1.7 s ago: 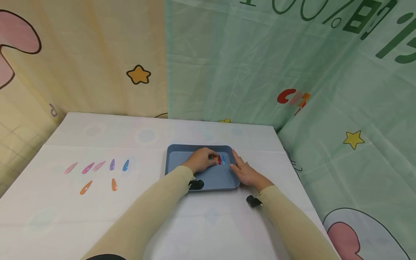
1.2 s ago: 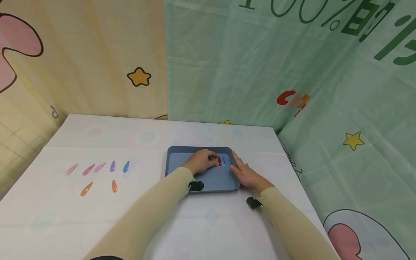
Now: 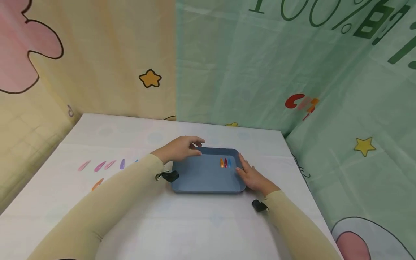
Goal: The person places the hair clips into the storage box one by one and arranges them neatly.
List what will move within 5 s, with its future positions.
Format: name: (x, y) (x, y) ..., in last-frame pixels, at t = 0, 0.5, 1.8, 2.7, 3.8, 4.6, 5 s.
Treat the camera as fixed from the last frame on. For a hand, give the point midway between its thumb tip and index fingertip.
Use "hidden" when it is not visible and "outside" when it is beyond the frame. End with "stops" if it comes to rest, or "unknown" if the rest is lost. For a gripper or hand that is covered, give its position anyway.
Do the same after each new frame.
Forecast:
orange hair clip: hidden hidden hidden hidden (144, 162) (187, 151) (200, 150)
left hand: (202, 149) (150, 152) (124, 184) (125, 181) (145, 163) (187, 151) (200, 150)

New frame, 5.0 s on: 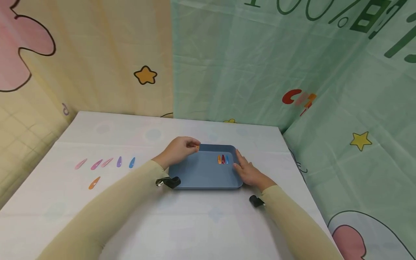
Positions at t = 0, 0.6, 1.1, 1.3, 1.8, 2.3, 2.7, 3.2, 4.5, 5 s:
orange hair clip: (197, 147) (209, 149) (214, 153) (214, 154) (215, 156) (216, 157) stops
left hand: (197, 147) (209, 149) (213, 152) (214, 153) (215, 156) stops

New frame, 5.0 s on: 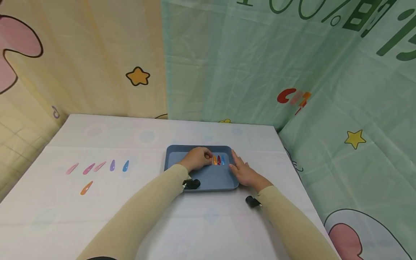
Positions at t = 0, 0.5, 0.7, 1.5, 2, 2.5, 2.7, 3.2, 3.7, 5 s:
blue hair clip: (126, 166) (126, 166) (126, 166) (126, 166) (126, 166) (126, 166) (125, 165) (126, 162) (126, 162) (133, 152)
left hand: (211, 161) (202, 147) (191, 142) (136, 146) (123, 159) (123, 163) (124, 165) (126, 165) (127, 166) (131, 152)

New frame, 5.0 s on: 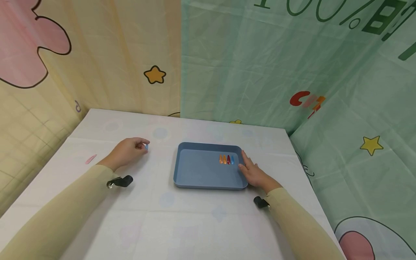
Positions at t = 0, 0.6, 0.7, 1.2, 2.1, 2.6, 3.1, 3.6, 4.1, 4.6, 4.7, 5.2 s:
blue hair clip: (147, 147) (160, 141) (164, 140) (184, 141) (206, 147) (212, 149) (216, 154) (218, 157) stops
left hand: (146, 147) (159, 141) (163, 140) (183, 142) (206, 147) (212, 151) (216, 154) (217, 158) stops

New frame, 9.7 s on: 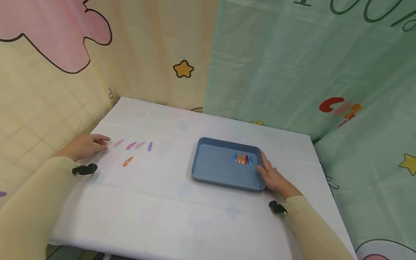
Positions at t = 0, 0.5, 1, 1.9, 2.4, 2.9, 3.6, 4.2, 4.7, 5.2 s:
light pink hair clip: (118, 143) (121, 142) (121, 142) (120, 130) (137, 126) (160, 126) (201, 136) (222, 145) (227, 148) (230, 150)
left hand: (106, 145) (117, 143) (117, 144) (120, 130) (137, 124) (160, 123) (201, 136) (222, 144) (227, 147) (230, 150)

